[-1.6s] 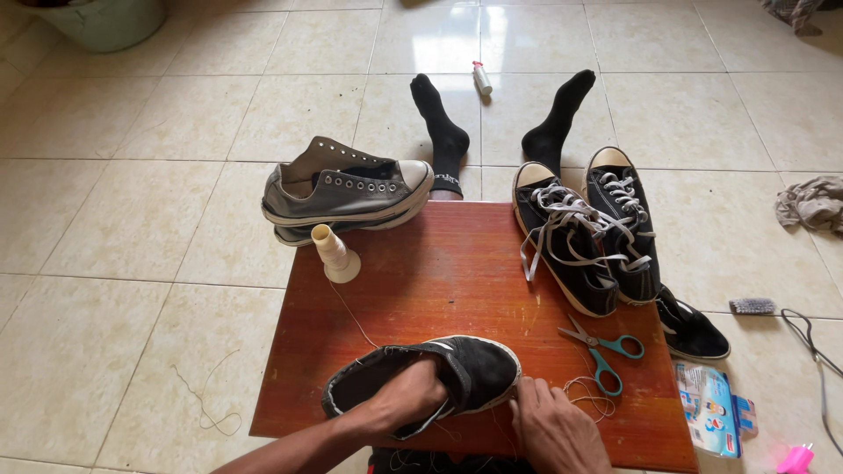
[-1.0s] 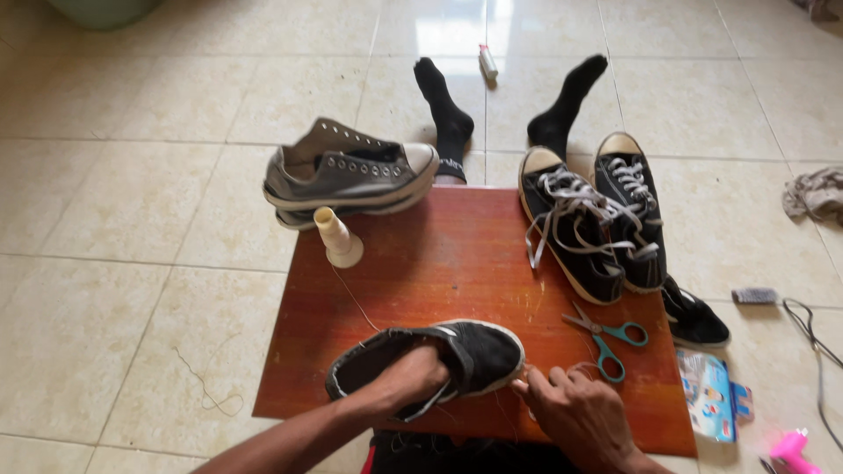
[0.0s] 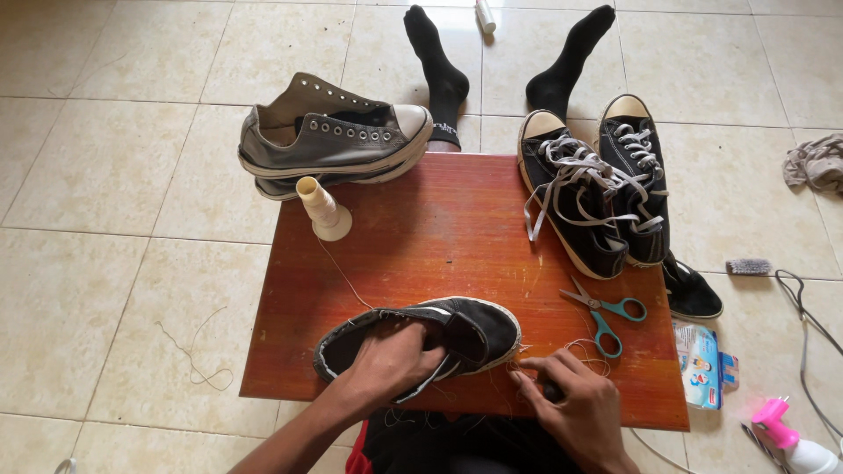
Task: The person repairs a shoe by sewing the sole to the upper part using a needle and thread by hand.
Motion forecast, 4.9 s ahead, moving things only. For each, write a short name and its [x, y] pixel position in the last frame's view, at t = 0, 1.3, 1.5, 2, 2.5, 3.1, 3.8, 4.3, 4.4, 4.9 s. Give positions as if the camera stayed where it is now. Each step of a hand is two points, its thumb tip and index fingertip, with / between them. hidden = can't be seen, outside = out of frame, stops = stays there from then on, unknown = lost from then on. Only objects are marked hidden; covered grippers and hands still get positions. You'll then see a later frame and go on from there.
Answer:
black sneaker with white side stripe: [421, 345] [420, 344] [419, 344] [418, 342] [419, 332] [418, 342] [403, 349] [413, 344] stops
black-handled sewing awl: [549, 388] [587, 407] [581, 415] [572, 385] [539, 368] [602, 378] [638, 361] [609, 353] [630, 339] [577, 358]
cream sewing thread: [524, 366] [528, 374] [528, 376] [527, 374] [510, 358] [531, 365] [549, 350] [551, 340] [557, 320] [526, 299]
left hand: [442, 347]/[433, 354] [425, 350]/[418, 350] [419, 350]/[415, 354] [438, 337]/[430, 352] [434, 319]/[411, 320] [434, 344]/[415, 354] [558, 399]/[541, 313] [563, 360]/[558, 351] [558, 337]/[554, 335] [541, 321]/[537, 315]
right hand: [516, 377]/[520, 368] [567, 377]/[550, 382] [551, 387]/[555, 400] [546, 385]/[544, 379] [503, 364]/[520, 342] [565, 368]/[570, 385] [603, 330]/[584, 335] [572, 327]/[555, 336] [598, 304]/[576, 292] [536, 351]/[536, 354]

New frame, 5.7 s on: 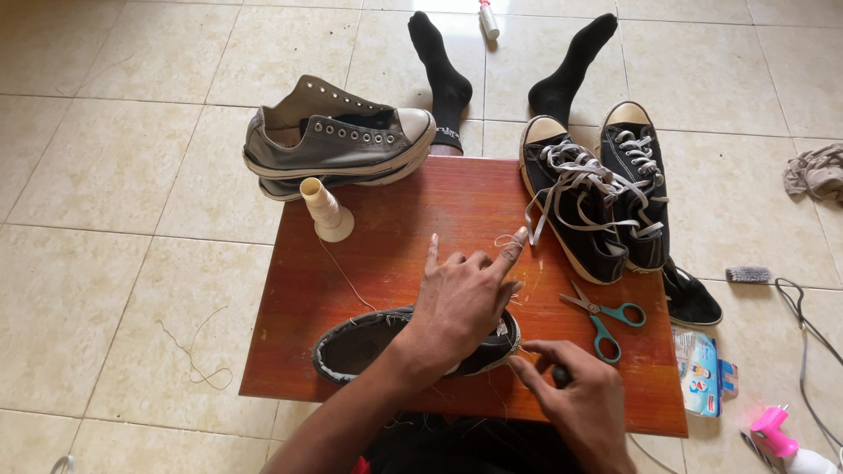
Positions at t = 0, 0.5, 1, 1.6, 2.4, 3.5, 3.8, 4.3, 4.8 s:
black-handled sewing awl: [560, 375] [622, 357] [547, 375] [568, 387] [580, 385] [570, 372] [571, 373] [561, 387] [555, 390]
cream sewing thread: [514, 296] [541, 348] [527, 349] [529, 367] [527, 364] [422, 346] [527, 355] [520, 360] [515, 360]
left hand: [522, 286]/[527, 232] [440, 261]/[417, 273] [408, 333]/[418, 332] [437, 349]/[420, 347] [437, 348]/[425, 340] [397, 346]/[376, 366] [428, 352]/[409, 344] [413, 341]/[396, 361] [400, 357]/[398, 360]
right hand: [511, 364]/[522, 350] [586, 333]/[585, 335] [530, 365]/[529, 347] [535, 376]/[539, 382] [558, 370]/[557, 386] [541, 356]/[542, 372] [541, 358]/[542, 374] [533, 377]/[533, 389] [524, 379]/[525, 391]

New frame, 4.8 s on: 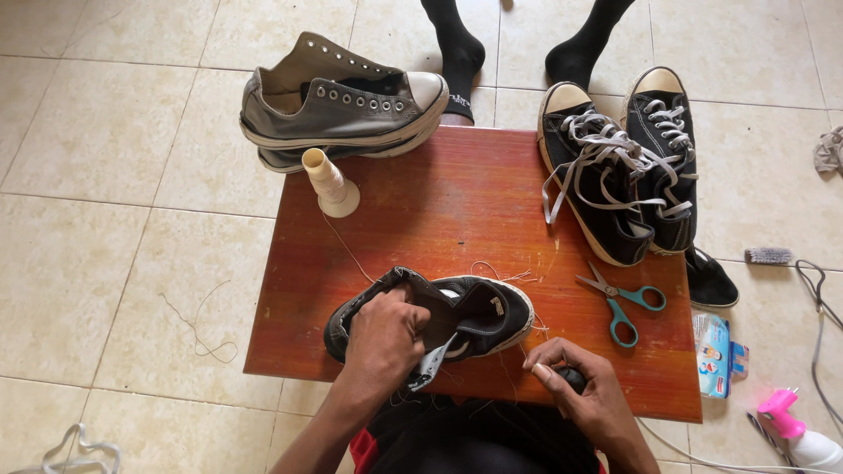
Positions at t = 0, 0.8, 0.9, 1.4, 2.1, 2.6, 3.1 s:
black-handled sewing awl: [570, 379] [595, 369] [599, 385] [624, 369] [565, 382] [560, 379] [550, 364]
cream sewing thread: [528, 346] [540, 348] [548, 346] [406, 332] [544, 341] [542, 340] [534, 332]
left hand: [406, 340]/[405, 344] [416, 325]/[405, 341] [421, 333]/[404, 343] [353, 305]/[319, 300] [466, 320]/[447, 341] [474, 318]/[457, 344] [477, 320]/[476, 327]
right hand: [537, 367]/[538, 379] [563, 350]/[549, 357] [579, 346]/[585, 364] [609, 345]/[593, 326] [540, 373]/[539, 354] [534, 369]/[533, 350] [535, 360]/[531, 345]

